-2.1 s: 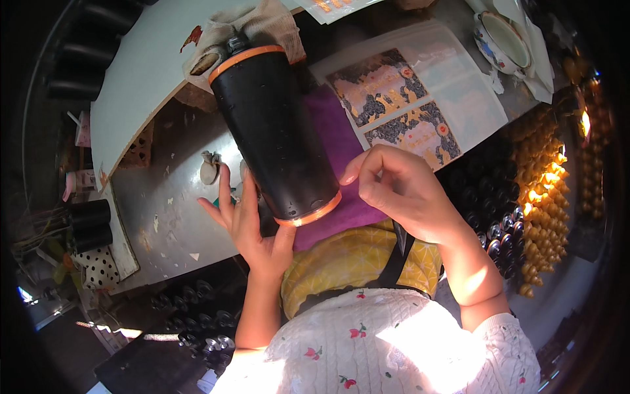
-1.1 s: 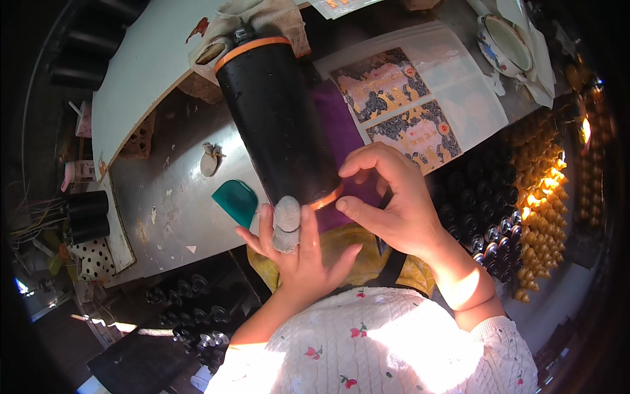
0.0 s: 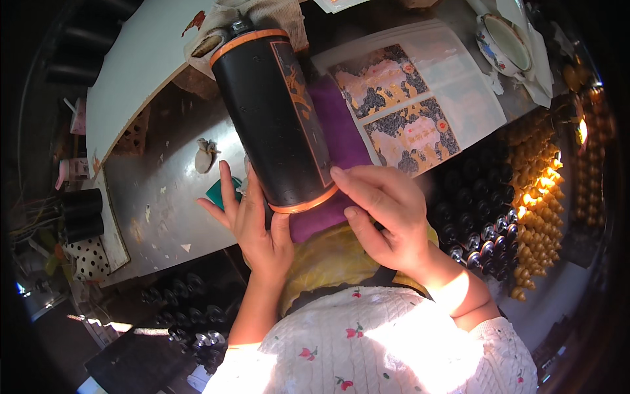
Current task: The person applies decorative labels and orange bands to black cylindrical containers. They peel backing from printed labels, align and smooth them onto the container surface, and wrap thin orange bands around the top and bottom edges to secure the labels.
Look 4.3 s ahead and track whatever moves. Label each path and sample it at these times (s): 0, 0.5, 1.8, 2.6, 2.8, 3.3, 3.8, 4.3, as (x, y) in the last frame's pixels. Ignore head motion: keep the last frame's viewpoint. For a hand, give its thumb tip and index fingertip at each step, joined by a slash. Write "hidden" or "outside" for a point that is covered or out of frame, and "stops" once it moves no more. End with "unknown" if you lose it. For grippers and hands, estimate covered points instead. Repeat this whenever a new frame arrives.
left hand: (298, 202)/(246, 162) (332, 242)/(274, 198) (347, 255)/(266, 205) (338, 256)/(266, 207) (339, 256)/(273, 210) (334, 248)/(265, 196) (340, 256)/(271, 204) (380, 267)/(341, 201)
right hand: (355, 204)/(336, 176) (343, 218)/(317, 201) (340, 225)/(317, 198) (345, 227)/(338, 183) (346, 228)/(338, 183) (348, 225)/(340, 180) stops

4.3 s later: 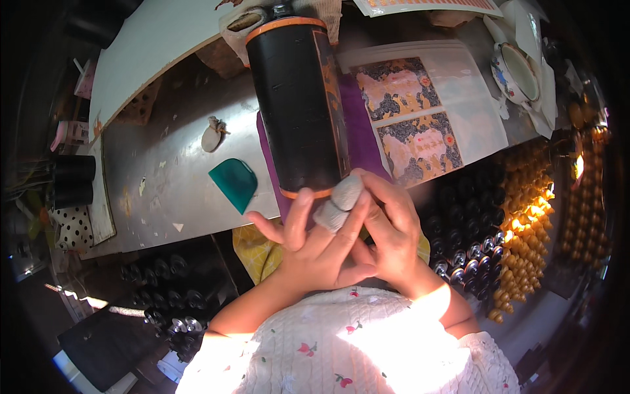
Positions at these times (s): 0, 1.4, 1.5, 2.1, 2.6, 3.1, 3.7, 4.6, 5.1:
black bottle with orange bands: (298, 106) (293, 106) (293, 106) (292, 109) (291, 104) (285, 109) (283, 111) (289, 109) (302, 145)
dark blue scraper: hidden hidden hidden (444, 202) (351, 188) (360, 183) (362, 183) (378, 183) hidden
left hand: (377, 267)/(348, 197) (351, 256)/(287, 195) (348, 256)/(273, 192) (328, 239)/(271, 199) (318, 182)/(269, 106) (313, 184)/(252, 117) (308, 184)/(249, 121) (309, 198)/(239, 113) (329, 178)/(232, 79)
right hand: (352, 217)/(354, 177) (345, 227)/(334, 193) (345, 228)/(335, 192) (477, 167)/(460, 138) (346, 197)/(359, 159) (355, 194)/(368, 161) (357, 190)/(366, 162) (375, 190)/(386, 163) (344, 62)/(335, 20)

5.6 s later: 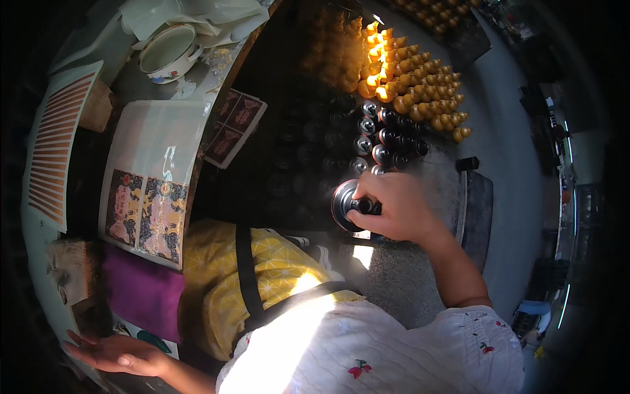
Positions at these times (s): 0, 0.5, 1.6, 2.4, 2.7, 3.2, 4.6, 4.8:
black cylindrical bottle: hidden hidden (88, 340) (111, 290) (109, 290) (104, 291) stops
ornate printed label: (125, 208) (125, 208) (125, 208) (129, 149) (133, 137) (100, 149) hidden hidden
dark blue scraper: hidden hidden hidden hidden hidden hidden (87, 309) (91, 347)
left hand: (116, 356)/(68, 345) (124, 309)/(73, 314) (109, 368)/(100, 344) (172, 301)/(114, 312) (169, 297)/(109, 309) (162, 301)/(107, 300) (162, 301)/(97, 306) (152, 309)/(88, 315)
right hand: (353, 217)/(364, 200) (330, 204)/(335, 198) (154, 166)/(146, 150) (153, 116)/(164, 88) (155, 103)/(164, 85) (130, 99)/(131, 98) (67, 289)/(59, 292) (71, 322)/(62, 327)

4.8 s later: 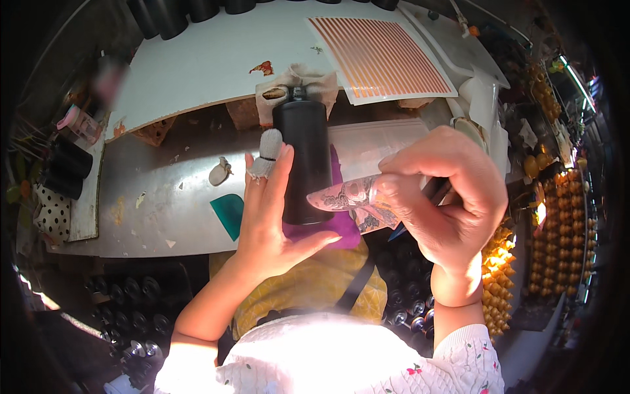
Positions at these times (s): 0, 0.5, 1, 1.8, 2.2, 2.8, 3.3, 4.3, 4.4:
ornate printed label: (352, 200) (330, 166) (315, 201) (315, 189) (307, 176) (305, 172) (308, 170) (304, 171) (302, 172)
dark blue scraper: (402, 229) (377, 203) (365, 195) (353, 188) (346, 168) (345, 162) (346, 165) (347, 172) (344, 172)
left hand: (334, 235)/(285, 150) (301, 164)/(296, 121) (285, 203)/(281, 184) (288, 156)/(288, 159) (272, 131)/(271, 139) (271, 125)/(268, 131) (296, 177)/(278, 136) (295, 175)/(262, 123) (292, 171)/(258, 124)
right hand: (382, 176)/(395, 172) (361, 150)/(380, 142) (349, 208)/(371, 197) (335, 148)/(338, 148) (323, 122)/(326, 124) (323, 116)/(324, 119) (327, 116)/(327, 119) (322, 129)/(324, 116) (321, 129)/(322, 118)

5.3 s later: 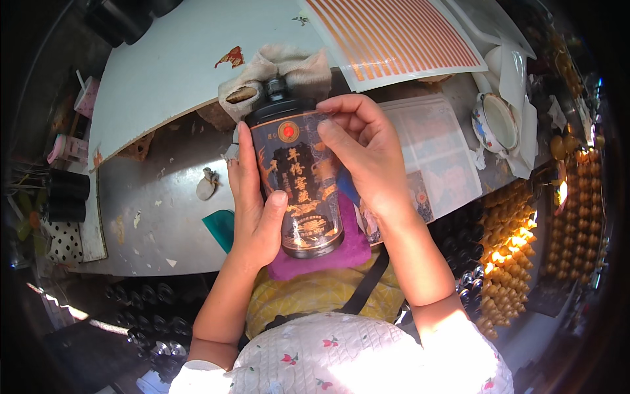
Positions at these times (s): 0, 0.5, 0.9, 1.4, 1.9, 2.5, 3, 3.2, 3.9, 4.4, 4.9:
dark blue scraper: (348, 185) (366, 241) (368, 241) hidden hidden hidden hidden hidden hidden hidden hidden
left hand: (280, 194)/(236, 129) (321, 266)/(240, 165) (317, 266)/(233, 167) (332, 288)/(272, 213) (321, 250)/(270, 162) (308, 220)/(242, 141) (301, 212)/(241, 135) (300, 208)/(237, 133) (271, 214)/(237, 146) (288, 243)/(236, 162) (339, 285)/(273, 200)
right hand: (318, 127)/(320, 109) (330, 233)/(324, 150) (332, 230)/(323, 151) (336, 233)/(330, 153) (323, 222)/(334, 137) (306, 226)/(334, 130) (298, 215)/(329, 114) (300, 210)/(330, 112) (314, 232)/(344, 143) (330, 219)/(345, 153) (321, 221)/(337, 155)

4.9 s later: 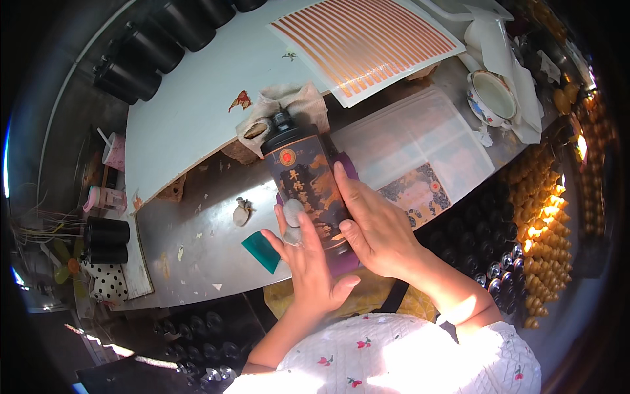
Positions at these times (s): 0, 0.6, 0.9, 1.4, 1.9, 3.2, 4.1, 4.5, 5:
black cylindrical bottle: (308, 192) (309, 192) (311, 192) (315, 192) (315, 192) (297, 200) (303, 195) (313, 190) (322, 185)
ornate printed label: (309, 195) (309, 195) (312, 195) (314, 195) (316, 194) (297, 202) (301, 198) (315, 193) (328, 185)
dark blue scraper: hidden (396, 218) (338, 180) (354, 170) hidden (338, 187) (338, 154) (313, 180) hidden
left hand: (366, 277)/(297, 211) (297, 238)/(263, 171) (347, 244)/(272, 191) (349, 246)/(281, 188) (347, 244)/(277, 192) (331, 254)/(278, 200) (328, 245)/(280, 194) (331, 244)/(278, 190) (349, 241)/(271, 206)
right hand: (343, 223)/(344, 164) (402, 157)/(377, 156) (344, 193)/(339, 144) (355, 168)/(371, 146) (303, 153)/(294, 138) (337, 196)/(358, 185) (337, 158)/(348, 146) (331, 192)/(331, 186) (348, 254)/(335, 244)

